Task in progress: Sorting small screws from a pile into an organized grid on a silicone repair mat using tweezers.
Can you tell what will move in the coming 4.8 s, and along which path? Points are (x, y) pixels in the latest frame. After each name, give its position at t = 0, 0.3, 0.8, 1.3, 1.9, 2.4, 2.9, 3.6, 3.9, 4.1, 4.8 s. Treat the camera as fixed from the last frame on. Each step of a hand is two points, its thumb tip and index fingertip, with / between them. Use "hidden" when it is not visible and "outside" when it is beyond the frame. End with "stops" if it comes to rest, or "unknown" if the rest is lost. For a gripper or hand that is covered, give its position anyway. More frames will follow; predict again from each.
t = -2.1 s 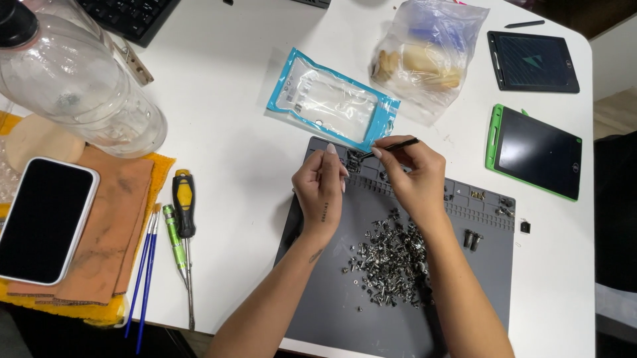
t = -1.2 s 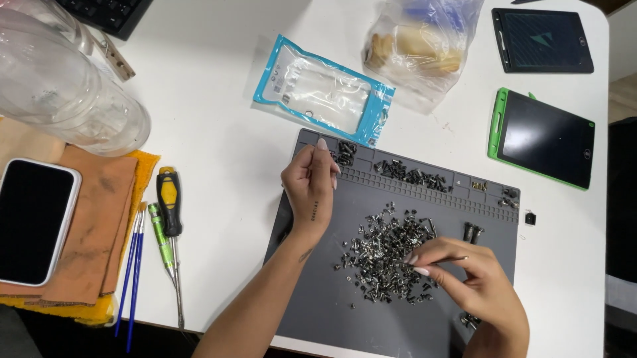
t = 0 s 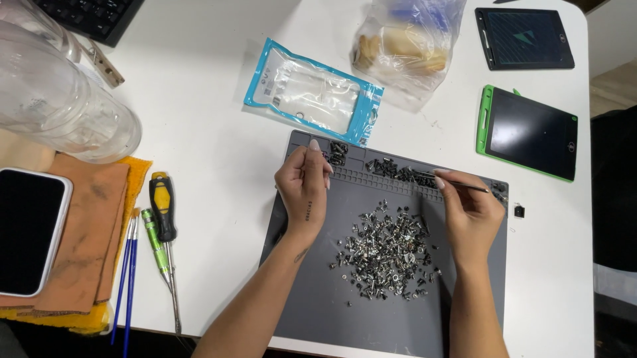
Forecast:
black tweezers: (453, 182) (461, 205) (420, 236) (428, 240) (409, 261) (414, 258) (410, 257) (412, 260) (414, 260) (435, 249) (411, 153)
right hand: (437, 178)/(441, 175) (438, 205)/(442, 202) (403, 242)/(404, 239) (411, 245)/(411, 247) (393, 267)/(388, 267) (397, 266)/(394, 263) (395, 265)/(396, 262) (393, 270)/(397, 265) (399, 268)/(410, 275) (412, 255)/(415, 250) (395, 157)/(401, 152)

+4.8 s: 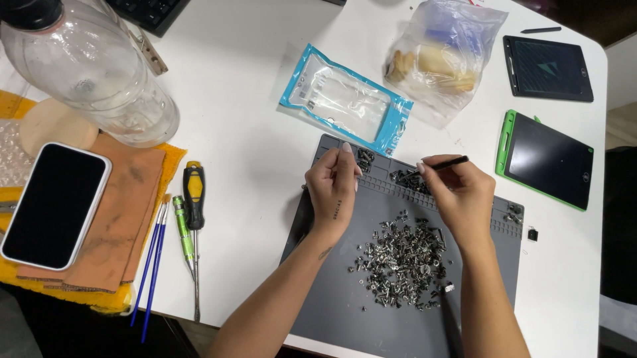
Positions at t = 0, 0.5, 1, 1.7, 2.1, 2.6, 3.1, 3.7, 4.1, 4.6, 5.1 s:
black tweezers: (438, 166) (442, 245) (415, 270) (409, 259) (471, 188) (496, 209) (495, 233) (485, 231) (483, 228) (501, 214) (522, 227)
right hand: (421, 168)/(428, 165) (418, 255)/(417, 252) (396, 274)/(390, 275) (391, 262)/(385, 267) (460, 182)/(461, 183) (475, 204)/(479, 201) (479, 232)/(483, 228) (474, 232)/(476, 226) (463, 231)/(467, 224) (472, 205)/(479, 205) (498, 226)/(504, 222)

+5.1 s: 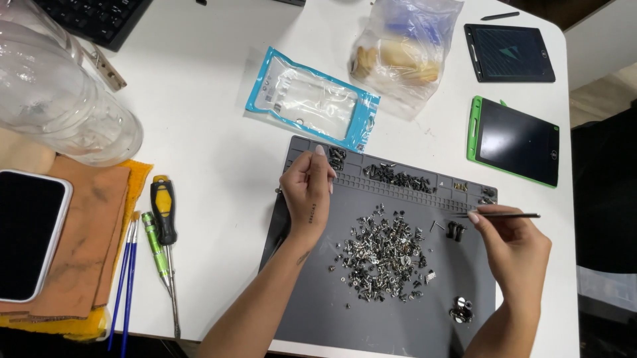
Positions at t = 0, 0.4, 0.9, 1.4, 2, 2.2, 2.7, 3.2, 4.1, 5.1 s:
black tweezers: (496, 215) (486, 233) (489, 232) (432, 178) (415, 169) (415, 168) (417, 166) (464, 194) (426, 215) (466, 196)
left hand: (319, 150)/(331, 182) (321, 150)/(332, 182) (312, 147)/(326, 179) (288, 139)/(308, 166) (292, 139)/(310, 165) (297, 141)/(314, 168) (303, 142)/(318, 171) (356, 172)/(353, 207) (275, 118)/(281, 151) (293, 112)/(299, 142)
right hand: (473, 216)/(478, 212) (468, 231)/(474, 230) (465, 229)/(467, 229) (407, 180)/(412, 179) (393, 174)/(398, 171) (393, 172)/(398, 171) (397, 169)/(401, 168) (447, 192)/(450, 192) (414, 215)/(414, 211) (439, 190)/(447, 188)

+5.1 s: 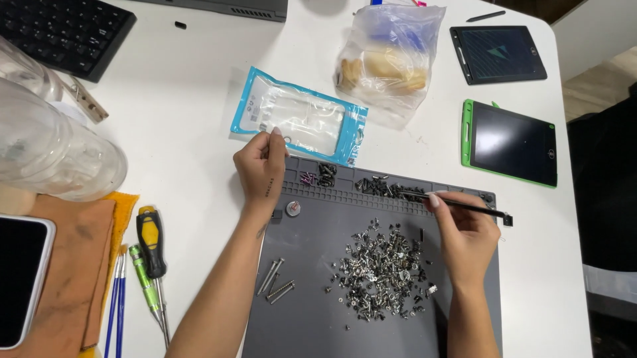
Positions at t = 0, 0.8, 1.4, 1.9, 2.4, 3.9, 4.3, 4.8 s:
black tweezers: (458, 204) (457, 238) (446, 279) (462, 282) (480, 268) (471, 262) (468, 262) (470, 217)
left hand: (276, 129)/(285, 159) (297, 138)/(297, 168) (300, 141)/(299, 168) (302, 140)/(299, 168) stops
right hand: (430, 198)/(438, 196) (430, 250)/(431, 242) (431, 295)/(426, 289) (450, 291)/(444, 294) (459, 277)/(458, 274) (457, 270)/(454, 269) (452, 270)/(449, 270) (450, 211)/(458, 211)

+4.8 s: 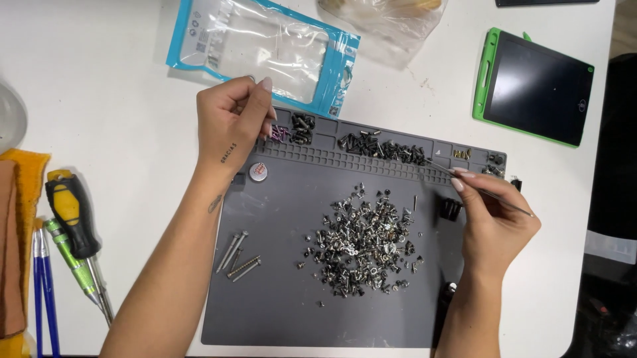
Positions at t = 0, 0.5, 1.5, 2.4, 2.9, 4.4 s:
black tweezers: (480, 189) (498, 199) (461, 209) (354, 133) (403, 217) (394, 259)
long thin silver screw: (414, 203) (414, 203) (394, 191) (307, 141) (313, 138) (313, 138)
left hand: (269, 82)/(267, 123) (270, 82)/(267, 122) (266, 82)/(265, 124) (263, 78)/(268, 117) (262, 81)/(245, 120) (263, 82)/(251, 122)
right hand: (455, 180)/(465, 181) (467, 190)/(482, 188) (432, 201)/(443, 201) (324, 134)/(336, 131) (376, 225)/(380, 218) (365, 273)/(358, 271)

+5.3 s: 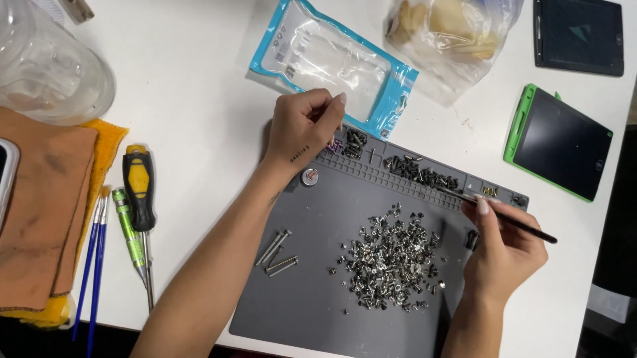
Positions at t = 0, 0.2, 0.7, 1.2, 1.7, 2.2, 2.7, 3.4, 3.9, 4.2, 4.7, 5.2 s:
black tweezers: (498, 214) (484, 206) (460, 256) (452, 263) (445, 260) (503, 221) (517, 231) (496, 225) (436, 183) (447, 178) (445, 230) (441, 239)
right hand: (482, 203)/(490, 204) (466, 193)/(473, 196) (427, 264)/(432, 256) (430, 271)/(436, 260) (419, 265)/(421, 259) (481, 204)/(491, 209) (496, 215)/(509, 218) (480, 210)/(486, 213) (405, 172)/(415, 175) (417, 169)/(427, 164) (421, 233)/(427, 227) (408, 238)/(418, 232)

